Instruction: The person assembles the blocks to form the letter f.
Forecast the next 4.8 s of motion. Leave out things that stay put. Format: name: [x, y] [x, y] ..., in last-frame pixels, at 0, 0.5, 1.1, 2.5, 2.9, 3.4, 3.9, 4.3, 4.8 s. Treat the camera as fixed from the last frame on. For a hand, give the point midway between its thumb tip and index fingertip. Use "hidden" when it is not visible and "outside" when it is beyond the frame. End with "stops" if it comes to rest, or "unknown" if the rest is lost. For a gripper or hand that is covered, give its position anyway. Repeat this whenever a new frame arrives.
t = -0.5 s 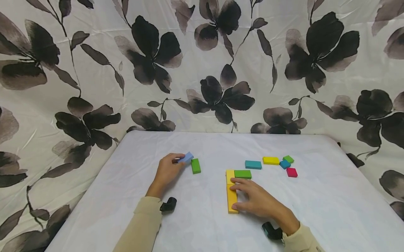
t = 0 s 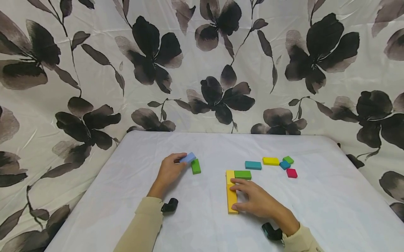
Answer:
light blue rectangular block: [187, 159] [193, 161] [201, 166] [212, 171] [213, 172] [216, 174] stops
left hand: [181, 158] [187, 159] [195, 163] [205, 167] [206, 169] [210, 170] stops

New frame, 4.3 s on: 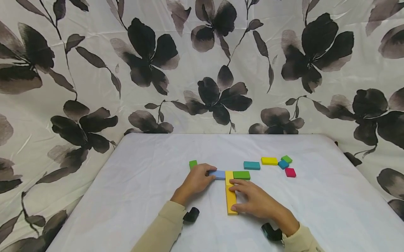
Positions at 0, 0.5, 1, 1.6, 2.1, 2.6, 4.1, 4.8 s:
green rectangular block: [193, 164] [193, 164] [193, 164] [193, 164] [193, 164] [196, 168] [199, 168] [202, 168]
left hand: [211, 172] [210, 174] [207, 168] [194, 161] [191, 163] [190, 164] [193, 163] [195, 162]

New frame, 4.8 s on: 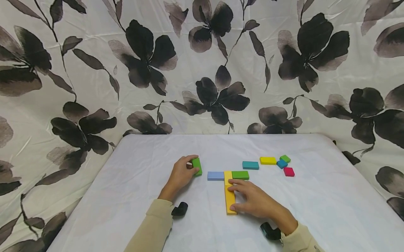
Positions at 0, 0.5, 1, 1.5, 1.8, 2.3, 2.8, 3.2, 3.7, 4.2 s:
green rectangular block: [197, 167] [201, 164] [207, 163] [214, 161] [219, 161] [224, 162] [225, 162] [227, 163] stops
left hand: [193, 162] [197, 159] [203, 157] [209, 156] [213, 156] [217, 157] [219, 157] [221, 158] stops

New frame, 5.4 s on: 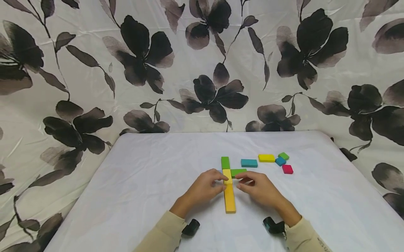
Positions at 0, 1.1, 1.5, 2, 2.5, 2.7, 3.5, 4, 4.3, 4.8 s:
teal rectangular block: [249, 163] [249, 163] [249, 163] [247, 163] [247, 163] [247, 162] [241, 154] [234, 151] [232, 151] [230, 149]
left hand: [221, 183] [223, 195] [223, 197] [226, 199] stops
right hand: [229, 181] [243, 155] [243, 156] [240, 160] [240, 160] [239, 160] [234, 149] [228, 146] [227, 145] [225, 144]

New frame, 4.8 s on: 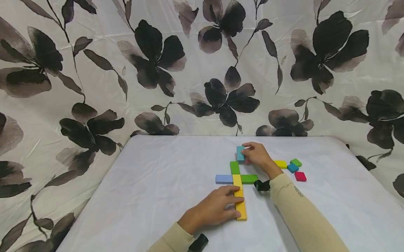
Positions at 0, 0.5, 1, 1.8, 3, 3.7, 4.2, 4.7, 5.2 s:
right hand: [236, 148] [231, 146] [229, 149] [229, 150] [232, 151] [249, 150] [261, 151] [275, 152] [275, 155]

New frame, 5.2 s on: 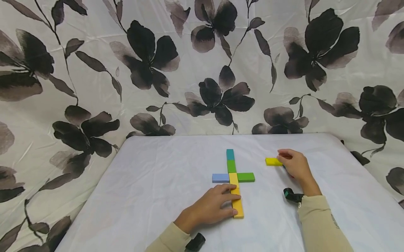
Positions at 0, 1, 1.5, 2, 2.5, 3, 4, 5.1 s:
bright yellow rectangular block: [273, 162] [272, 162] [272, 162] [272, 159] [267, 157] [263, 158] [251, 152] [236, 143]
right hand: [271, 153] [267, 160] [266, 161] [266, 158] [261, 151] [256, 152] [247, 147] [234, 141]

